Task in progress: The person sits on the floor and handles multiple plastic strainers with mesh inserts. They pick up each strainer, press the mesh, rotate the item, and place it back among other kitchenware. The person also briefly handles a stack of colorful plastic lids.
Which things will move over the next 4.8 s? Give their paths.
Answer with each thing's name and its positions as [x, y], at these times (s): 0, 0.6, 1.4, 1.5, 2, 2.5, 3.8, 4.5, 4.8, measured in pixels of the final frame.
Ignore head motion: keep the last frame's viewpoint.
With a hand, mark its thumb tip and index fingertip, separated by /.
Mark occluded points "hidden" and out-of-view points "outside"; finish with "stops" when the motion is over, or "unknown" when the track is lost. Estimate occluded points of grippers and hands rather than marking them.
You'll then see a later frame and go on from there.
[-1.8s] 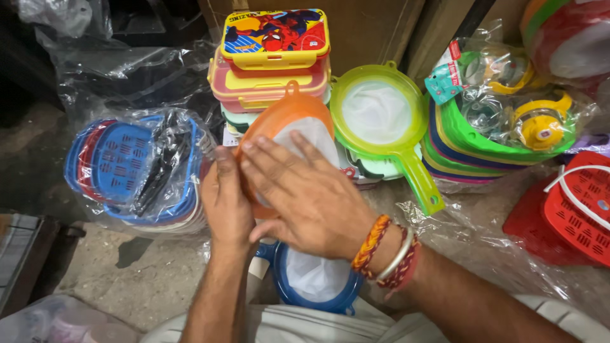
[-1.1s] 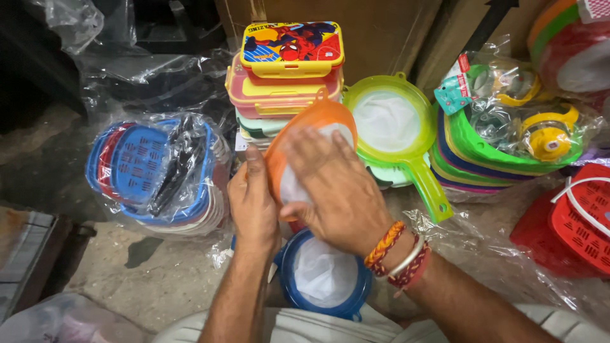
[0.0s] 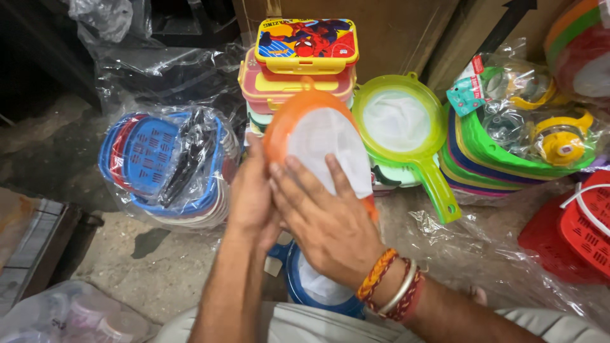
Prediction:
orange plastic strainer with white mesh: [319, 152] [317, 148] [313, 151] [310, 150] [316, 147] [311, 155] [305, 151] [298, 128] [298, 153]
left hand: [247, 138]/[286, 137] [243, 149]/[277, 128] [239, 149]/[272, 131] [235, 148]/[267, 129] [243, 147]/[247, 145] [250, 155]/[242, 135] [250, 144]/[251, 132] [223, 146]/[227, 127] [215, 149]/[233, 142]
right hand: [291, 226]/[278, 185] [298, 257]/[299, 197] [304, 227]/[304, 196] [335, 183]/[324, 169] [371, 184]/[360, 172] [381, 191]/[375, 148] [436, 146]/[441, 126] [462, 139]/[447, 135] [448, 142]/[435, 137]

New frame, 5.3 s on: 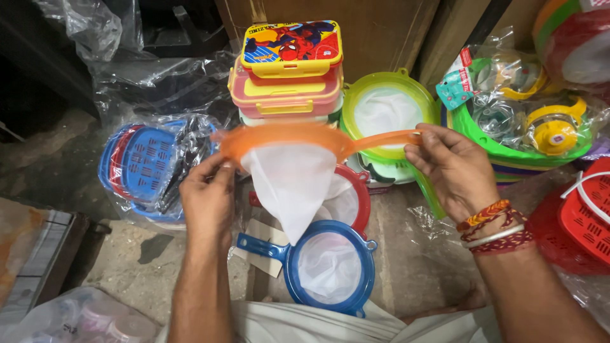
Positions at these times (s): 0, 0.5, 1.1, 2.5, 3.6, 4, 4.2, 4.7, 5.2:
orange plastic strainer with white mesh: [286, 152] [289, 166] [289, 169] [345, 212] [339, 169] [341, 173] [339, 166] [335, 158] [327, 164]
left hand: [230, 162]/[232, 152] [216, 167]/[228, 147] [226, 165]/[232, 151] [310, 180]/[310, 166] [256, 160]/[194, 135] [283, 169]/[276, 150] [285, 169]/[279, 154] [273, 174]/[266, 167] [278, 182]/[282, 158]
right hand: [430, 134]/[421, 128] [431, 136]/[422, 127] [427, 140]/[422, 122] [369, 167]/[367, 162] [379, 169]/[388, 145] [384, 164]/[395, 146] [385, 161]/[395, 152] [387, 165]/[396, 142] [390, 164]/[387, 149]

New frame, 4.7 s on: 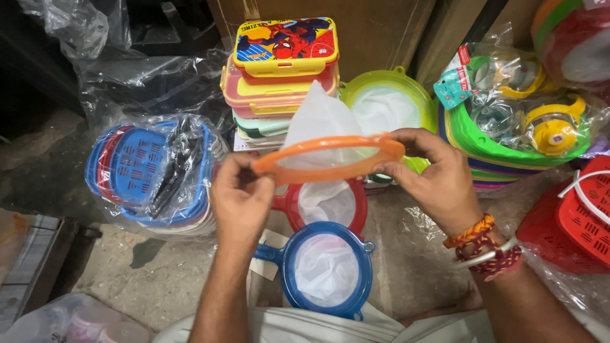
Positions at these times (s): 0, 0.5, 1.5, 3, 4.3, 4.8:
orange plastic strainer with white mesh: [330, 157] [321, 163] [315, 109] [386, 110] stops
blue plastic strainer with white mesh: [326, 270] [326, 270] [326, 270] [327, 269] [314, 140] [312, 148]
left hand: [267, 174]/[260, 167] [272, 183]/[275, 158] [270, 158]/[267, 138] [314, 222]/[307, 213] [278, 168]/[274, 155] [286, 167]/[285, 158]
right hand: [382, 164]/[391, 140] [385, 163]/[382, 148] [354, 186]/[373, 154] [395, 161]/[407, 148] [363, 173]/[357, 162] [369, 164]/[378, 135]

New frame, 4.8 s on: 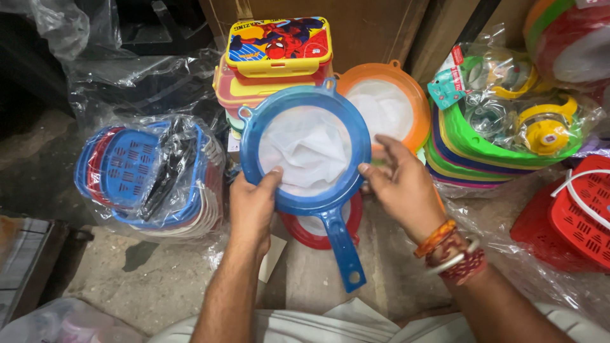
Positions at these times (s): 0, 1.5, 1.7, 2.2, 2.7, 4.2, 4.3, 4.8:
blue plastic strainer with white mesh: [305, 151] [323, 167] [325, 165] [324, 173] [313, 192] stops
left hand: [279, 170]/[278, 161] [292, 183]/[294, 173] [283, 178]/[290, 170] [283, 180]/[270, 164] [272, 168]/[254, 177] [267, 164]/[256, 147] [264, 162]/[250, 144] [262, 160]/[259, 148]
right hand: [362, 166]/[370, 137] [348, 178]/[352, 152] [370, 154]/[386, 119] [366, 166]/[383, 141] [356, 184]/[362, 158] [355, 179]/[362, 153] [355, 177]/[360, 151] [357, 170]/[363, 153]

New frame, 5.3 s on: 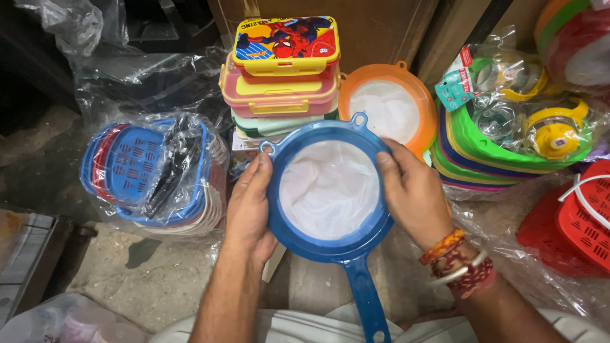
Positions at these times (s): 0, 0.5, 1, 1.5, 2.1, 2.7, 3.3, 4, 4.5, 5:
blue plastic strainer with white mesh: [330, 191] [348, 199] [328, 195] [320, 189] [322, 181] [278, 145] [304, 147] [282, 164] [294, 184] [301, 172]
left hand: [263, 157]/[283, 146] [287, 162]/[304, 150] [270, 155]/[285, 144] [261, 155]/[277, 147] [276, 162]/[273, 146] [224, 152]/[216, 138] [251, 165]/[245, 153] [228, 161]/[206, 139] [234, 164]/[255, 162] [237, 162]/[254, 155]
right hand: [378, 157]/[386, 138] [277, 207]/[288, 141] [272, 190]/[298, 127] [355, 165]/[363, 117] [368, 168]/[360, 165] [350, 215]/[336, 207] [357, 168]/[354, 191] [350, 195]/[355, 170] [371, 188]/[354, 168] [385, 165]/[384, 155]

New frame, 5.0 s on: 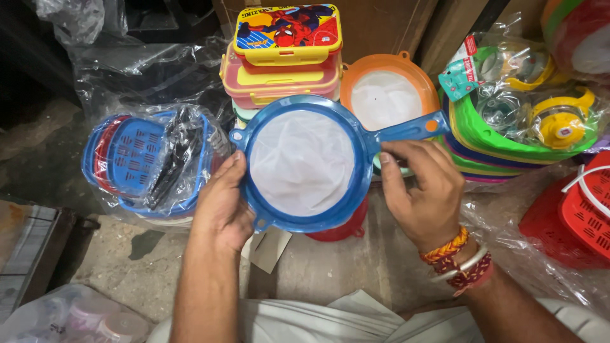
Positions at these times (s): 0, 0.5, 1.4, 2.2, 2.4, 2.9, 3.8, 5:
blue plastic strainer with white mesh: [302, 163] [307, 170] [300, 160] [327, 187] [332, 190] [323, 188] [326, 193] [315, 186]
left hand: [239, 153]/[255, 147] [230, 143]/[258, 144] [213, 143]/[237, 136] [261, 157]/[252, 148] [321, 171]/[311, 152] [312, 140]/[307, 163] [326, 162]/[322, 144] [269, 146]/[270, 123]
right hand: [387, 156]/[386, 145] [324, 182]/[338, 129] [375, 148]/[380, 144] [360, 164]/[351, 161] [348, 179]/[347, 167] [327, 186]/[326, 166] [337, 187]/[336, 172] [315, 216]/[320, 164]

